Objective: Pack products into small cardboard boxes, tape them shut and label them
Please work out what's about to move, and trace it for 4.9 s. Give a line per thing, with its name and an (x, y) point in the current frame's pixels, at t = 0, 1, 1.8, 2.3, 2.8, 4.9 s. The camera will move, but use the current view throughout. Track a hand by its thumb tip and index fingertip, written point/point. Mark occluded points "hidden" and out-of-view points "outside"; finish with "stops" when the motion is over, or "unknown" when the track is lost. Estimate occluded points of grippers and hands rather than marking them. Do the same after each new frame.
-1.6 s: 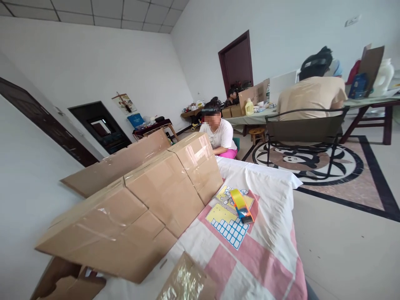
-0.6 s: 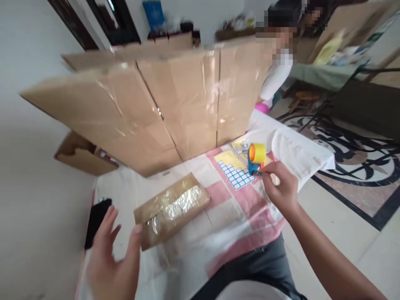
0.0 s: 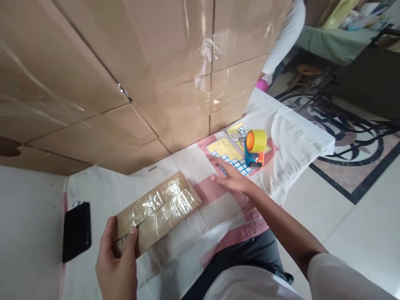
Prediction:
heavily taped small cardboard box: (156, 213) (156, 213) (156, 213) (156, 213) (156, 213) (188, 214)
yellow sheet of blue-edged labels: (229, 157) (216, 170) (227, 194) (222, 165) (227, 170) (227, 170)
small blue-edged white label: hidden hidden (202, 191) (186, 193) (182, 207) hidden
left hand: (136, 223)/(113, 217) (227, 199)/(219, 185) (220, 198)/(223, 188) (203, 198)/(203, 193) (197, 208)/(201, 204) unknown
right hand: (210, 177)/(208, 153) (230, 178)/(222, 174) (235, 194)/(232, 201) (227, 167)/(229, 149) (210, 201)/(207, 196) (218, 246)/(210, 182)

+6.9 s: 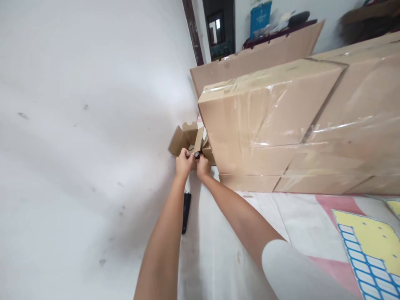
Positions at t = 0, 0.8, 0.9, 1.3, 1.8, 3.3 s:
small brown cardboard box: (189, 142) (229, 274) (257, 288) outside outside outside
white soft product packet: (203, 137) (388, 268) outside (361, 278) (295, 299) outside
left hand: (193, 153)/(190, 155) outside outside outside outside outside/(241, 273)
right hand: (197, 158)/(196, 157) outside unknown

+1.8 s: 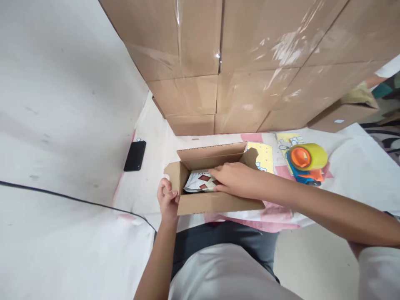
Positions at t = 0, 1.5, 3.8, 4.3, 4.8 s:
orange and blue tape dispenser with yellow roll: (308, 163) (308, 163) hidden (341, 184) (381, 246)
small brown cardboard box: (216, 180) (217, 174) (217, 165) stops
white soft product packet: (203, 181) (222, 173) hidden hidden hidden
strip of clear tape: hidden hidden hidden (302, 216) (228, 202)
left hand: (177, 190)/(167, 191) (187, 183)/(163, 166) (235, 189)/(244, 180) unknown
right hand: (215, 188)/(213, 182) (263, 158)/(260, 141) unknown

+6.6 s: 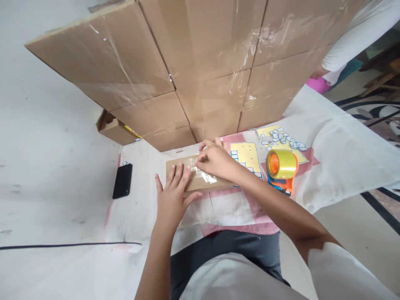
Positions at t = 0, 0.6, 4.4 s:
yellow sheet of blue-edged labels: (246, 160) (245, 164) (238, 157)
left hand: (200, 191)/(189, 166) (193, 188)/(199, 175) (201, 193)/(204, 187)
right hand: (196, 163)/(199, 167) (240, 152)/(247, 144) (254, 179)/(253, 186)

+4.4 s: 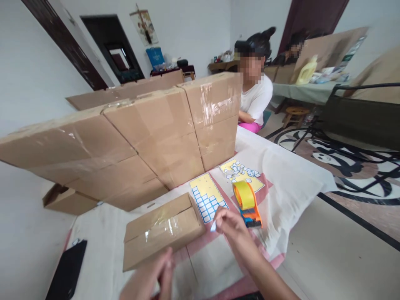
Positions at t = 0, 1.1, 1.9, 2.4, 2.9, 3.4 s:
small brown cardboard box: (162, 231) (162, 227) (160, 223) (193, 248) (275, 150) hidden
small blue-edged white label: (214, 226) (189, 211) (178, 215) hidden hidden hidden
strip of clear tape: (162, 228) hidden hidden (192, 245) hidden hidden
left hand: (167, 256)/(170, 245) (136, 234)/(131, 222) (125, 240)/(124, 225) (127, 238)/(137, 223) (160, 225)/(165, 219) (90, 218)/(91, 214)
right hand: (215, 219)/(217, 226) (188, 209)/(192, 203) (174, 257)/(178, 200) (228, 286)/(227, 208) (280, 159)/(313, 143) (213, 175)/(216, 178)

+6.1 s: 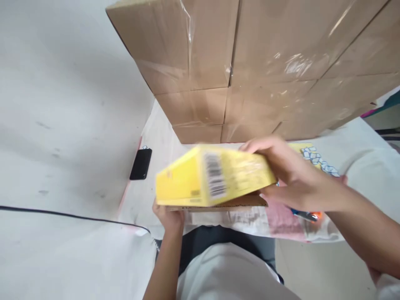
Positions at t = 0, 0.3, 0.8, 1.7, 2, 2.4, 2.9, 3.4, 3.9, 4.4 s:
small brown cardboard box: (216, 203) (225, 194) (226, 194) (229, 199) (226, 201) (232, 206) (234, 209) (238, 204) (238, 204) (234, 200)
yellow product carton with barcode: hidden (223, 183) (228, 186) (233, 190) (230, 191) (233, 192) (242, 193) stops
left hand: (168, 195)/(170, 196) (179, 199)/(182, 201) (181, 203)/(184, 203) (183, 205)/(186, 207) (182, 207)/(184, 206) (190, 212)/(204, 204) (230, 195)/(244, 183) (228, 198)/(244, 184) (231, 197)/(241, 181) (195, 218)/(202, 197)

